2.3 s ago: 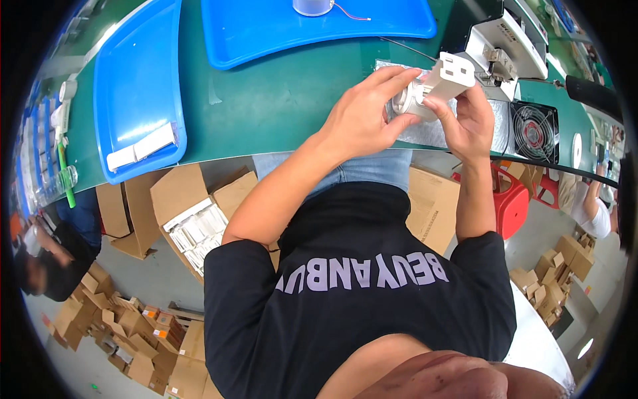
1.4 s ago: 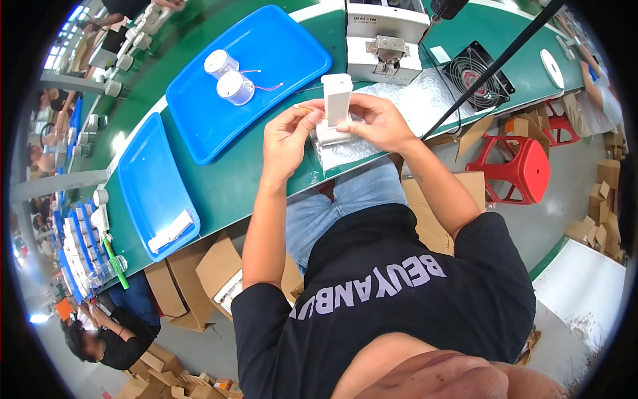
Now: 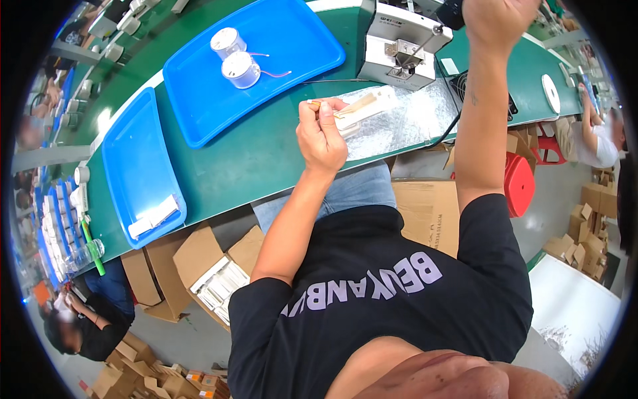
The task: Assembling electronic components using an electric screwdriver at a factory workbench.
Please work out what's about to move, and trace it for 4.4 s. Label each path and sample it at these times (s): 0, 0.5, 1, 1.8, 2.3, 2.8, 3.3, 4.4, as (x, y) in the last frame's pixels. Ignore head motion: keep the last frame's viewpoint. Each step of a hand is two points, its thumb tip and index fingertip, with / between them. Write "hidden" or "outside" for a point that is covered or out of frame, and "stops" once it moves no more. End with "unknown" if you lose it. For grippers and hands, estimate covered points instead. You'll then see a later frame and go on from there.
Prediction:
black electric screwdriver: (454, 12) (456, 41) (438, 54) (514, 41) (483, 34) (464, 56) (466, 68) (455, 16)
white handle and cylinder assembly: (361, 108) (369, 110) (370, 111) (369, 105) (369, 110) (373, 108) (378, 112) (366, 110)
left hand: (329, 102)/(332, 107) (332, 103)/(334, 107) (332, 103)/(334, 108) (332, 100)/(335, 105) (333, 102)/(338, 109) (339, 101)/(341, 110) (339, 102)/(345, 108) (332, 106)/(340, 109)

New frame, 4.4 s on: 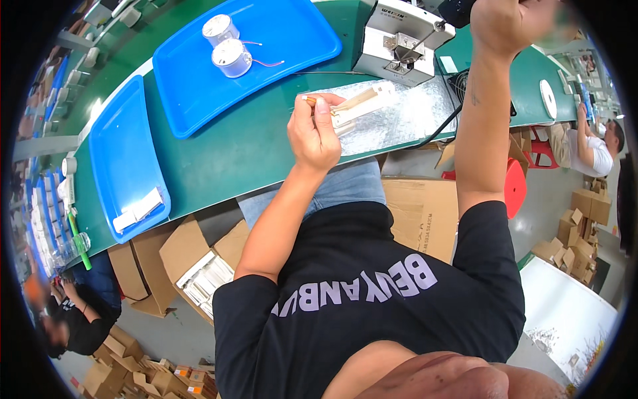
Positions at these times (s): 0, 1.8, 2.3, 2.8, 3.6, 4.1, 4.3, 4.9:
black electric screwdriver: (459, 10) hidden (497, 43) (500, 31) (503, 14) stops
white handle and cylinder assembly: (359, 104) (362, 94) (197, 4) hidden hidden hidden hidden hidden
white plastic handle housing: (148, 203) (148, 203) (148, 203) (153, 202) (356, 104) (390, 112) (412, 95) (405, 108)
white cylindrical motor with wires: (220, 31) (220, 31) (220, 31) (220, 31) (220, 31) (196, 22) (265, 105) (324, 125)
left hand: (323, 99)/(331, 103) (319, 76)/(322, 84) (181, 2)/(187, 1) (155, 201)/(154, 187) (275, 93)/(271, 66) (215, 41)/(200, 7) (272, 128)/(251, 58) (320, 135)/(317, 97)

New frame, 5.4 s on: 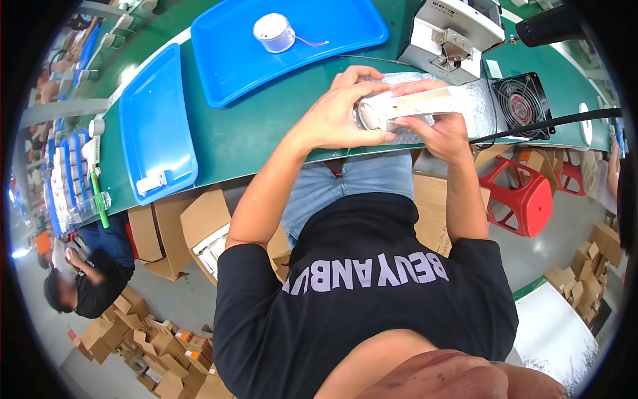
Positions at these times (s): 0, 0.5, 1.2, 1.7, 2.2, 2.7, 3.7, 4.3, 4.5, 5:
black electric screwdriver: (551, 27) (551, 27) (551, 27) (551, 27) (551, 27) hidden (516, 43) (505, 53) (514, 56) (526, 23)
white plastic handle housing: (427, 103) (393, 98) (401, 91) (406, 91) (371, 83) (370, 73) (411, 89) (413, 94) (413, 89) (411, 86)
white cylindrical motor with wires: (374, 113) (360, 114) (367, 114) (367, 110) (367, 107) (359, 100) hidden hidden hidden (384, 110)
left hand: (385, 137)/(387, 84) (368, 127)/(369, 90) (375, 128)/(373, 88) (376, 117)/(377, 92) (360, 108)/(360, 100) (344, 77)/(347, 80) (369, 83)/(367, 85) (373, 84)/(367, 86) (372, 81)/(368, 85) (368, 81)/(369, 89)
right hand: (398, 122)/(406, 95) (384, 119)/(385, 88) (389, 117)/(385, 87) (382, 112)/(382, 88) (469, 64)/(523, 64) unknown

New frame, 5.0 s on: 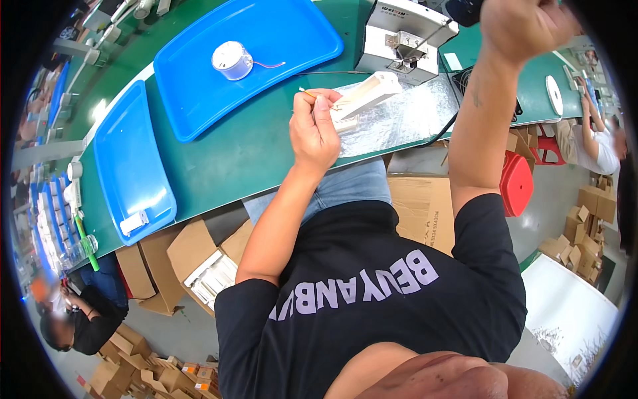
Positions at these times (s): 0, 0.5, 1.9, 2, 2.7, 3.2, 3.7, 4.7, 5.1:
black electric screwdriver: (469, 10) (497, 54) (452, 7) (453, 7) (452, 48) (480, 52) (581, 80) hidden hidden
white plastic handle housing: (367, 95) (376, 98) (361, 98) (363, 98) (385, 98) (382, 97) (334, 54) outside hidden
white cylindrical motor with wires: (345, 123) (353, 127) (343, 126) (343, 126) hidden hidden (313, 86) outside hidden
left hand: (324, 98)/(326, 105) (327, 99)/(329, 103) (320, 99)/(323, 103) (320, 100)/(323, 103) (331, 100)/(332, 105) (331, 98)/(333, 102) (291, 55)/(294, 63) (150, 7)/(134, 11) (141, 15)/(132, 19)

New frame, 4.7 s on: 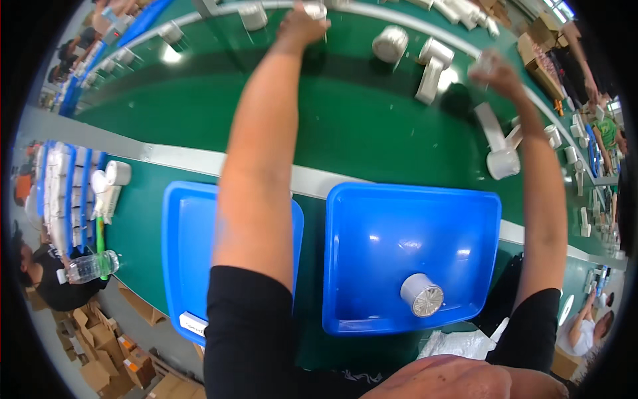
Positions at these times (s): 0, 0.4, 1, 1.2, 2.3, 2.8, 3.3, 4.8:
white plastic handle housing: (193, 324) (193, 324) (193, 324) (211, 323) (407, 398) (474, 395) outside (467, 392)
white cylindrical motor with wires: (314, 12) (326, 36) (364, 285) (364, 285) (364, 285) (395, 346) (430, 370) (435, 355)
white cylindrical motor with wires: (484, 68) (480, 101) (458, 183) (434, 174) stops
white cylindrical motor with wires: (390, 44) (392, 61) (439, 225) (438, 228) (430, 249) stops
left hand: (332, 18)/(309, 3) (343, 46)/(320, 30) (310, 291)/(299, 240) (229, 300)/(217, 275) (424, 355)/(426, 348) (406, 346)/(407, 337) (430, 371)/(445, 361) (428, 361)/(452, 344)
right hand: (477, 73)/(481, 52) (385, 76)/(393, 49) (435, 227)/(444, 188) outside/(339, 397) (397, 365)/(405, 352) (458, 358)/(474, 347) (472, 366)/(490, 357) (455, 358)/(477, 342)

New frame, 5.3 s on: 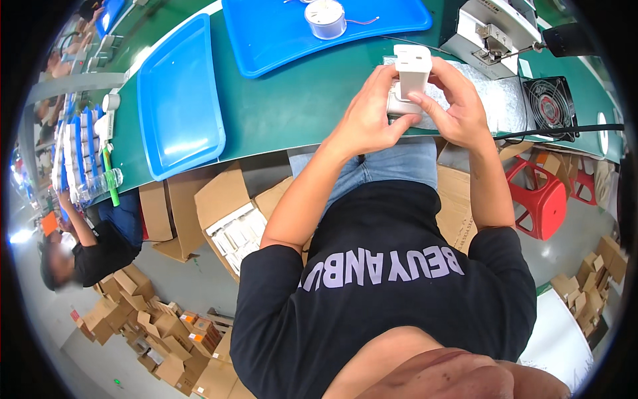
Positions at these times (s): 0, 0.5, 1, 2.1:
black electric screwdriver: (570, 40) (570, 40) (570, 40) (556, 24)
white plastic handle housing: (412, 70) (426, 69) (431, 93) (445, 84)
left hand: (415, 119)/(407, 70) (417, 113)/(394, 59) (406, 108)/(407, 100) (402, 74)/(404, 76)
right hand: (415, 94)/(415, 55) (415, 94)/(414, 63) (421, 111)/(423, 82) unknown

